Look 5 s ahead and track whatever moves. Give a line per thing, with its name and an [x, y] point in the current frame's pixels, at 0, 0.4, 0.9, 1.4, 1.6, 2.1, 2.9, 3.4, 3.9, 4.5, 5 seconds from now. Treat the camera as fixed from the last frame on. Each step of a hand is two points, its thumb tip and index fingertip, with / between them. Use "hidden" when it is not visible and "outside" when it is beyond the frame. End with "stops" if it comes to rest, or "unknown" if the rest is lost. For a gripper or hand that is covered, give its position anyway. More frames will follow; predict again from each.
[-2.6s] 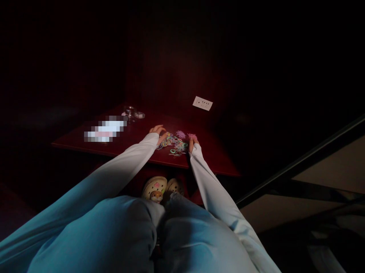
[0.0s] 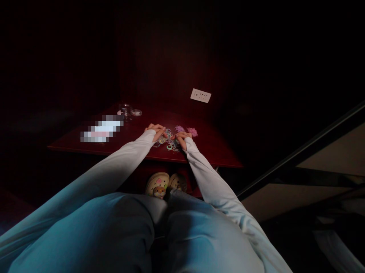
small pink hair elastic: hidden hidden hidden hidden hidden [170, 140] [171, 138] [170, 136] [171, 137] [171, 136] [184, 131]
left hand: [165, 129]/[166, 138] [165, 128]/[164, 140] [164, 128]/[164, 138] [165, 127]/[164, 138] [165, 129]/[164, 139] [169, 138]/[167, 140] [169, 137]/[169, 139] [167, 134]/[167, 138] stops
right hand: [175, 134]/[171, 139] [172, 137]/[170, 142] [170, 139]/[167, 139] [167, 143]/[168, 142] [168, 143]/[169, 143] [169, 140]/[170, 142] [168, 139]/[171, 141] [169, 138]/[170, 140] [168, 139]/[170, 141] [169, 137]/[171, 140] [183, 131]/[183, 132]

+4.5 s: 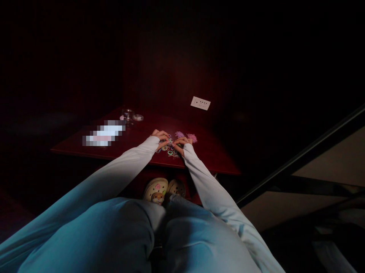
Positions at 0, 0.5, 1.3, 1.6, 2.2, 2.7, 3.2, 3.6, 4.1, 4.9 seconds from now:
small pink hair elastic: [171, 142] [183, 137] hidden hidden hidden hidden hidden hidden hidden hidden
right hand: [169, 143]/[171, 145] [183, 136]/[182, 138] unknown

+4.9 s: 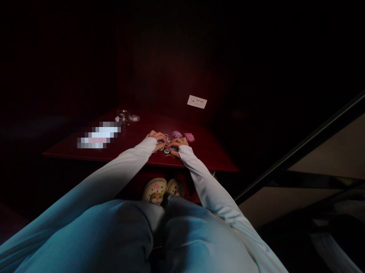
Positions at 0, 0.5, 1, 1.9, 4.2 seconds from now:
small purple hair elastic: [167, 146] [167, 146] [167, 146] [169, 144] [176, 137]
left hand: [164, 144]/[165, 144] [164, 144]/[166, 143] [164, 143]/[166, 143] [167, 143]/[165, 145] [152, 120]/[164, 128]
right hand: [168, 150]/[166, 146] [168, 149]/[166, 148] [168, 150]/[165, 148] [168, 147]/[169, 145] [173, 136]/[170, 142]

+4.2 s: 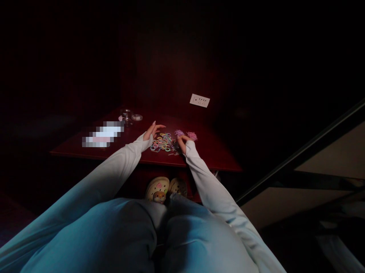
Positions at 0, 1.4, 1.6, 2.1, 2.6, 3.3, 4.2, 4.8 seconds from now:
left hand: [154, 119]/[166, 127] [158, 121]/[166, 135] [159, 121]/[166, 135] [161, 121]/[166, 136] [161, 122]/[165, 136] [163, 130]/[164, 138] [167, 140]/[164, 142] [166, 139]/[164, 141]
right hand: [175, 135]/[172, 142] [162, 146]/[159, 146] [164, 144]/[161, 146] [169, 142]/[167, 144] [167, 142]/[166, 140] [164, 142]/[165, 142] [170, 137]/[170, 139] [170, 138]/[170, 140]

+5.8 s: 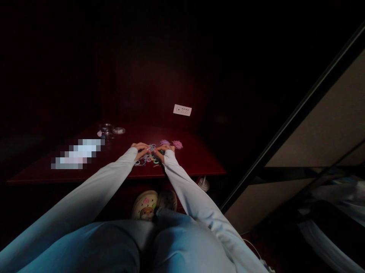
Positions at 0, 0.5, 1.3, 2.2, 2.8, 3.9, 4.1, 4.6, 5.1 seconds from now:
small pale hair elastic: [152, 149] [152, 149] [153, 149] [154, 150] [154, 150] [153, 150] [153, 149] [155, 145] [157, 143]
left hand: [150, 147]/[149, 153] [151, 148]/[149, 153] [151, 148]/[151, 153] [151, 150]/[150, 153] [151, 150]/[151, 153] [151, 149]/[150, 153] [150, 149]/[149, 153] [147, 142]/[145, 148] [141, 139]/[141, 145]
right hand: [152, 150]/[153, 151] [153, 149]/[154, 151] [154, 147]/[154, 153] [155, 148]/[155, 152] [155, 147]/[154, 152] [155, 148]/[154, 152] [154, 147]/[155, 151] [161, 145]/[162, 148] [170, 143]/[169, 146]

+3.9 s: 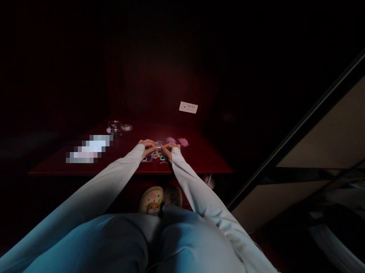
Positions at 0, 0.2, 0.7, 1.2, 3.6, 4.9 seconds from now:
small pale hair elastic: [159, 147] [159, 146] [161, 143] [163, 140] [194, 144] hidden
left hand: [157, 146]/[156, 150] [157, 147]/[155, 150] [153, 140]/[151, 145] [147, 136]/[147, 142] [150, 140]/[152, 146] unknown
right hand: [161, 145]/[160, 149] [160, 144]/[161, 148] [167, 142]/[167, 145] [176, 140]/[175, 144] [194, 143]/[191, 145] [149, 154]/[147, 152]

